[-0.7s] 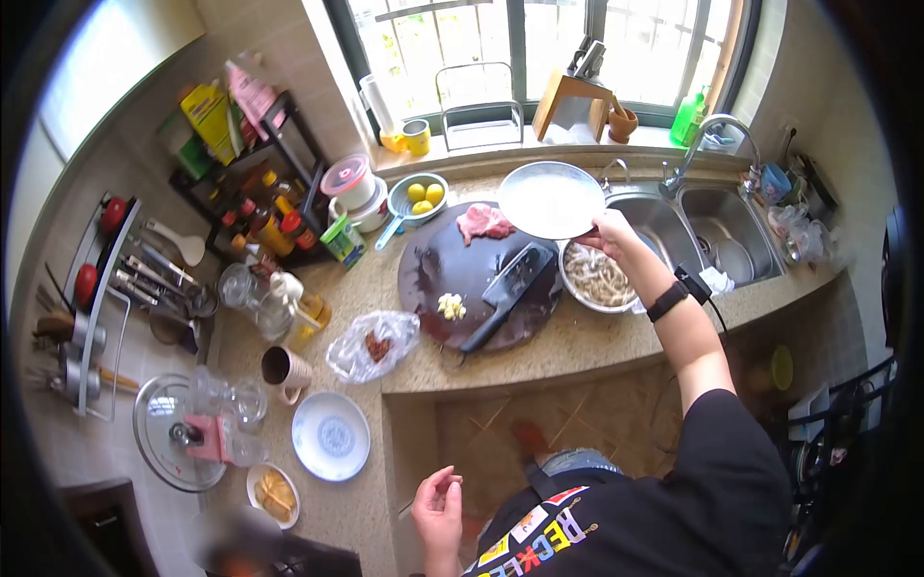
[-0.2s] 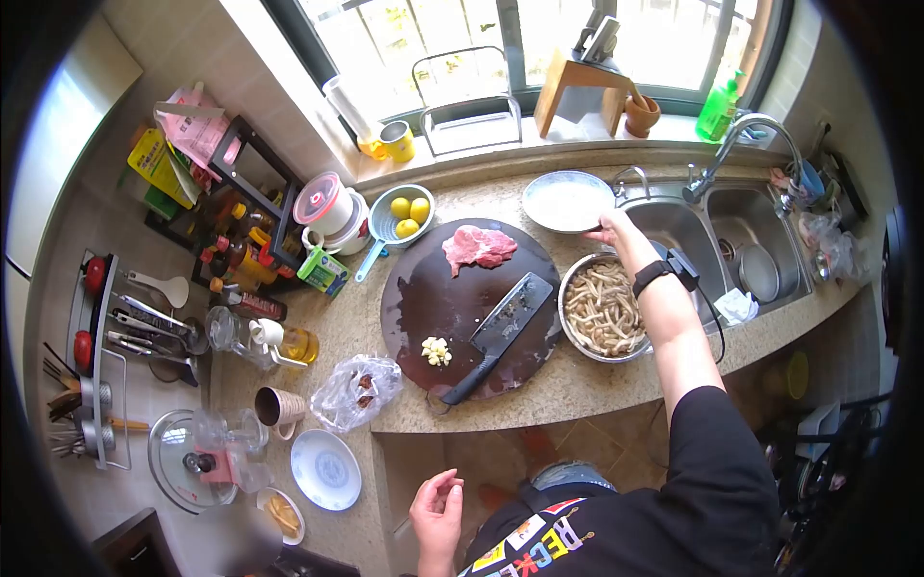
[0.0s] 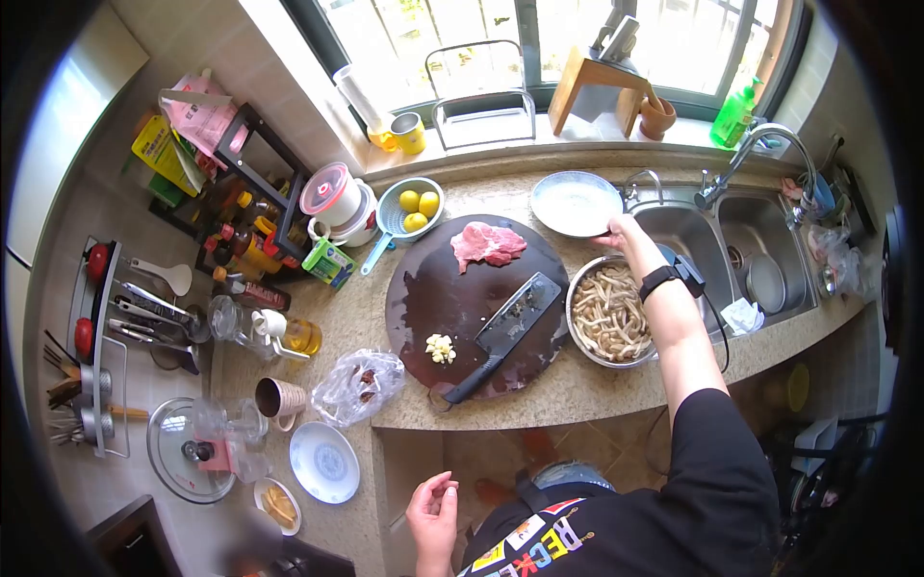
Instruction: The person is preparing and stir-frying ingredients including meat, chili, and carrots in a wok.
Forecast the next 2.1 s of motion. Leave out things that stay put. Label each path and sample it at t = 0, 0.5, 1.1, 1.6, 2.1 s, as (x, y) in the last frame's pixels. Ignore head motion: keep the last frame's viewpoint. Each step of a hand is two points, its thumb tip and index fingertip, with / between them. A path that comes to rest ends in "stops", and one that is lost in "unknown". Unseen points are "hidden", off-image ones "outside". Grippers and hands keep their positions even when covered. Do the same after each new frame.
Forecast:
left hand: (453, 485)/(447, 472) (444, 506)/(438, 494) outside outside outside
right hand: (604, 213)/(595, 208) (593, 208)/(594, 211) outside outside outside

